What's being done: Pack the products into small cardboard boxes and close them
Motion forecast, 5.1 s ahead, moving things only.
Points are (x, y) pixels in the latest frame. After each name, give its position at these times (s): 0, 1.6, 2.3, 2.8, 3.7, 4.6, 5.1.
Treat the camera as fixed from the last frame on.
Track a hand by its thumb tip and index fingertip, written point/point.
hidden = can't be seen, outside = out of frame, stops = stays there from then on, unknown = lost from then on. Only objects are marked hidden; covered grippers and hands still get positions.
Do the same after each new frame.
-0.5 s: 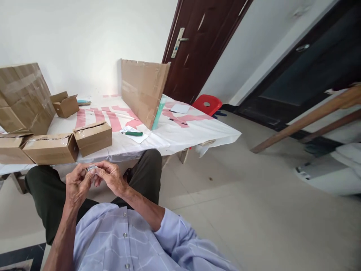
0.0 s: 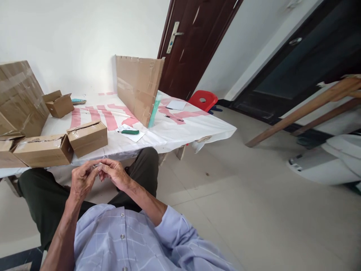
crumpled ball of clear tape: (97, 167) hidden (141, 131) (143, 125) (135, 124) stops
small cardboard box with purple product: (88, 139) (88, 139) (88, 139) (88, 139) (91, 141) (95, 145) (96, 147)
left hand: (100, 168)/(101, 164) (93, 150)/(96, 147) (98, 153)/(100, 151) (95, 156)/(97, 155) (80, 154)/(79, 144) (84, 152)/(82, 148) (85, 155)/(83, 148)

